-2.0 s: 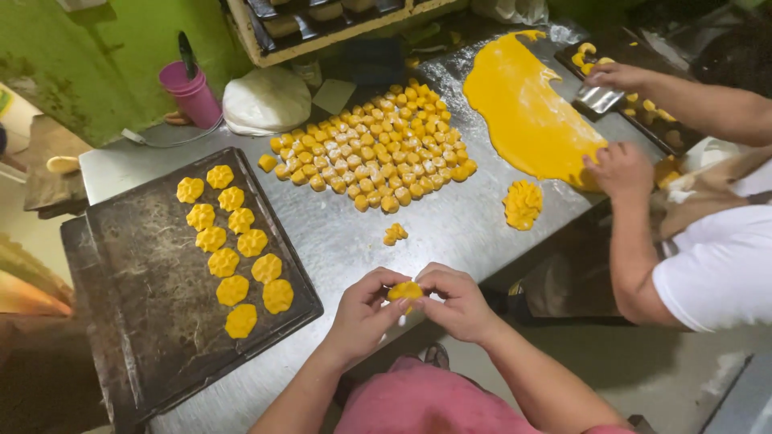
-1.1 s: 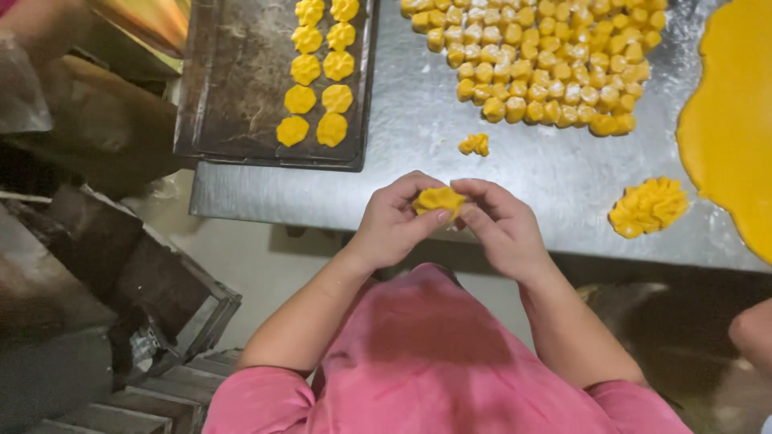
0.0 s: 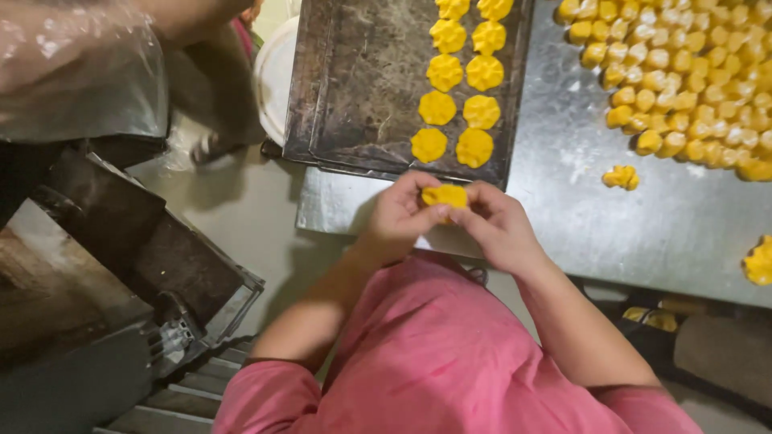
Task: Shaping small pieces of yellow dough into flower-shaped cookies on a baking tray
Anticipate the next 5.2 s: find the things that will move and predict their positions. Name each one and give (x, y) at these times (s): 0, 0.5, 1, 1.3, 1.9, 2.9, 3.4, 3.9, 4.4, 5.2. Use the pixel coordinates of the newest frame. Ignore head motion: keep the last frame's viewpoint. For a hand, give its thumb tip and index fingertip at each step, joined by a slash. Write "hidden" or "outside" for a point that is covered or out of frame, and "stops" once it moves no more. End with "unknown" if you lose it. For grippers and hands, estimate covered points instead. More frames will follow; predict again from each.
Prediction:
small yellow dough piece: (445, 197) (391, 135) (384, 140) stops
small yellow dough piece: hidden hidden hidden (574, 31) (654, 216) (653, 279) (670, 242) (615, 229) (484, 181) (397, 99)
left hand: (444, 207)/(439, 184) (404, 130)/(392, 99) (535, 21)/(538, 15) (560, 46)/(549, 36) (619, 223)/(631, 191) (634, 281)/(632, 249) (647, 246)/(644, 211) (595, 234)/(587, 202) (485, 194)/(476, 166) (403, 96)/(393, 68)
right hand: (454, 214)/(453, 201) (538, 227)/(542, 198) (638, 214)/(625, 199) (647, 181)/(634, 164) (645, 231)/(645, 220) (641, 288)/(639, 275) (659, 245)/(653, 237) (624, 230)/(616, 223) (501, 202)/(496, 179) (531, 175)/(571, 150)

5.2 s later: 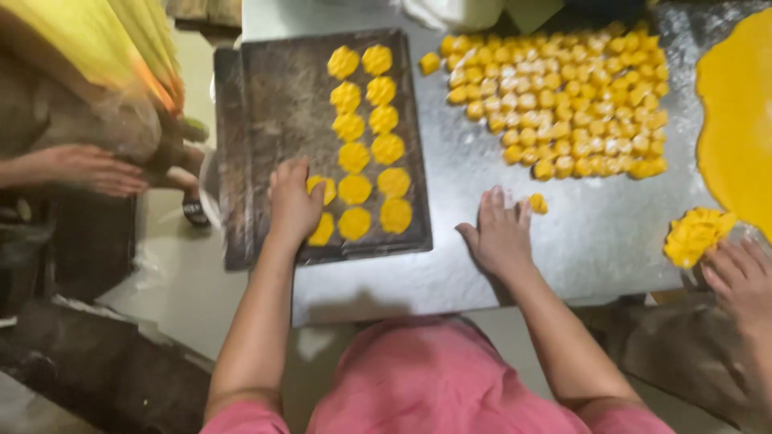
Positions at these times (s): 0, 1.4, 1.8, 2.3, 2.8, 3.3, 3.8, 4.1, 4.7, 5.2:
small yellow dough piece: (429, 63) (540, 230) (536, 283) (549, 271) (562, 260) (533, 259) (512, 296) (499, 300) (523, 277) (533, 268)
left hand: (327, 183)/(313, 161) (539, 210)/(538, 196) (538, 286)/(539, 250) (541, 263)/(548, 250) (564, 264)/(550, 238) (545, 274)/(540, 250) (524, 309)/(526, 281) (498, 312)/(500, 284) (534, 290)/(528, 269) (542, 278)/(528, 257)
right hand: (458, 222)/(487, 190) (548, 247)/(549, 208) (521, 296)/(537, 252) (563, 305)/(554, 272) (583, 278)/(578, 240) (548, 266)/(542, 251) (525, 297)/(520, 288) (507, 312)/(505, 302) (550, 290)/(536, 276) (557, 278)/(554, 268)

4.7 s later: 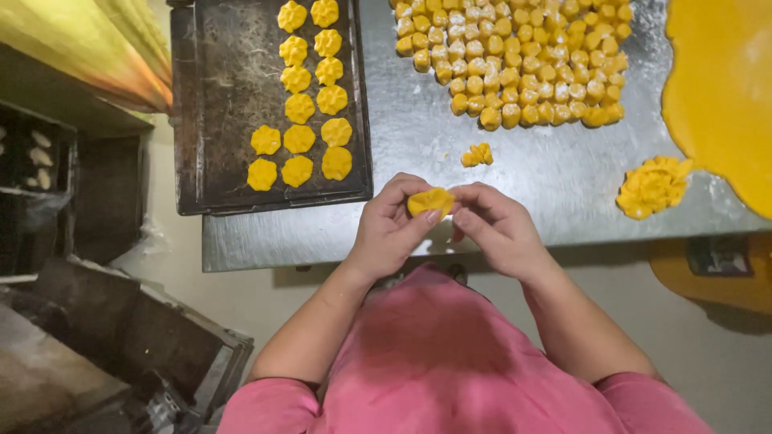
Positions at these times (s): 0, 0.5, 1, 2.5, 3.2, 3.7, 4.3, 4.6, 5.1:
small yellow dough piece: (431, 203) (450, 199) (422, 191) (258, 107) stops
small yellow dough piece: hidden hidden hidden hidden (414, 89) (461, 144) (448, 197) (458, 204) (465, 194)
left hand: (437, 213)/(434, 193) (458, 209)/(448, 189) (428, 199)/(421, 179) (357, 77)/(351, 52) (421, 90)/(417, 84) (452, 133)/(471, 128) (451, 190)/(462, 182) (459, 194)/(470, 168) (461, 191)/(458, 161)
right hand: (455, 215)/(445, 202) (471, 207)/(470, 198) (437, 193)/(436, 191) (383, 173)/(420, 135) (464, 110)/(467, 128) (461, 143)/(460, 122) (430, 202)/(441, 174) (433, 203)/(444, 177) (450, 196)/(450, 185)

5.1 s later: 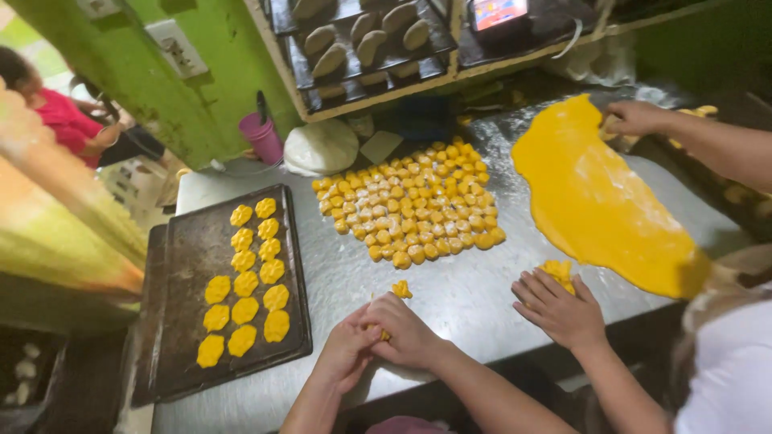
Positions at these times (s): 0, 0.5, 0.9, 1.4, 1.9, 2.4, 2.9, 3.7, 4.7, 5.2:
small yellow dough piece: (385, 334) (360, 329) (335, 352) (333, 341) (357, 332) (366, 341) (376, 341) (251, 340) (177, 356) (177, 356)
left hand: (382, 332)/(383, 303) (365, 333)/(366, 310) (336, 362)/(341, 333) (337, 350)/(341, 322) (361, 340)/(356, 323) (372, 350)/(364, 338) (384, 349)/(379, 338) (261, 349)/(254, 330) (280, 311)/(271, 298) (387, 267)/(375, 262)
right hand: (366, 340)/(363, 331) (348, 355)/(352, 313) (350, 359)/(349, 352) (349, 345)/(346, 340) (375, 340)/(368, 333) (381, 353)/(379, 342) (391, 347)/(389, 343) (273, 352)/(271, 338) (368, 326)/(372, 329) (417, 306)/(411, 297)

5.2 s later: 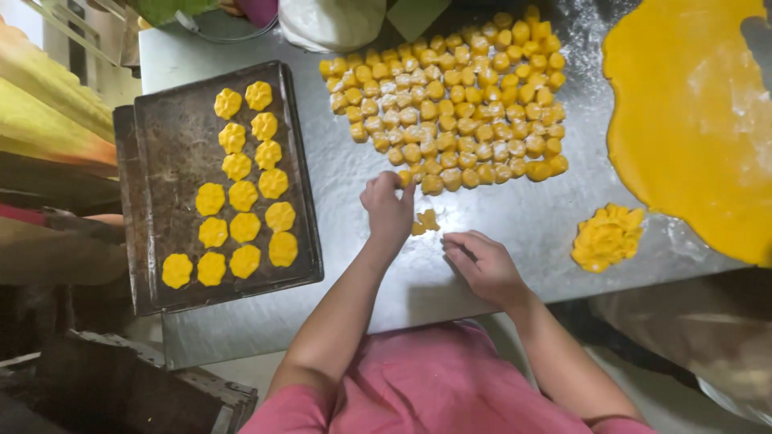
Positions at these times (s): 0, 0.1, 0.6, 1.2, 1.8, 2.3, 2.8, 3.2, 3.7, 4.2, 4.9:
small yellow dough piece: (404, 180) (405, 187) (409, 270) (366, 299) (364, 306) (389, 295) (373, 301) (325, 300) (234, 280) (174, 238) (174, 238)
left hand: (412, 188)/(399, 181) (417, 198)/(398, 178) (408, 268)/(402, 225) (375, 315)/(377, 286) (366, 322)/(362, 295) (396, 311)/(385, 283) (381, 318)/(370, 293) (330, 316)/(319, 289) (233, 289)/(226, 271) (57, 228)/(13, 223) (398, 173)/(397, 166)
right hand: (448, 248)/(441, 234) (446, 240)/(443, 215) (389, 295)/(378, 260) (371, 307)/(367, 303) (371, 327)/(368, 312) (402, 307)/(400, 302) (388, 307)/(382, 303) (329, 306)/(325, 303) (233, 288)/(232, 276) (338, 284)/(338, 257) (472, 263)/(467, 245)

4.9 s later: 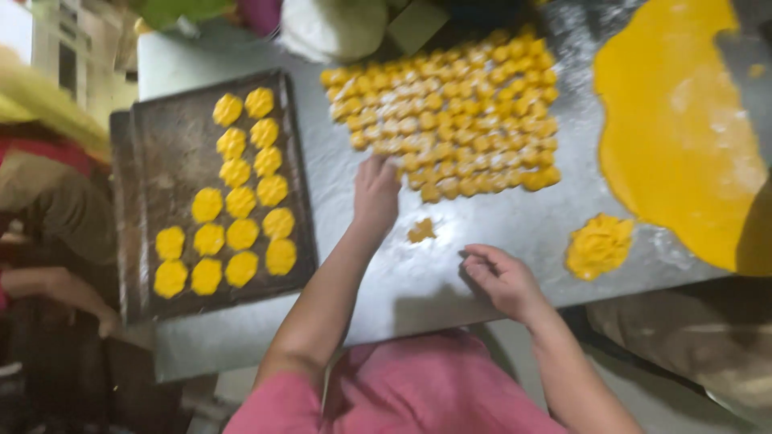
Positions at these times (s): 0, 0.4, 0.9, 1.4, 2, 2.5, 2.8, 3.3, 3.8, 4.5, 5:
small yellow dough piece: hidden (413, 226) (389, 285) hidden hidden hidden (399, 334) (356, 390) outside (330, 421) (395, 340)
left hand: (397, 179)/(395, 172) (411, 226)/(407, 215) (396, 293)/(380, 226) (362, 348)/(382, 280) (384, 350)/(386, 275) (418, 343)/(406, 281) (400, 337)/(396, 319) (362, 398)/(366, 371) outside/(314, 429) (338, 425)/(334, 413) (398, 352)/(392, 332)
right hand: (470, 267)/(465, 249) (430, 249)/(425, 218) (369, 318)/(376, 279) (329, 351)/(339, 336) (349, 375)/(351, 342) (399, 371)/(396, 342) (410, 354)/(409, 338) (368, 392)/(364, 390) outside outside/(342, 417) (408, 354)/(407, 351)

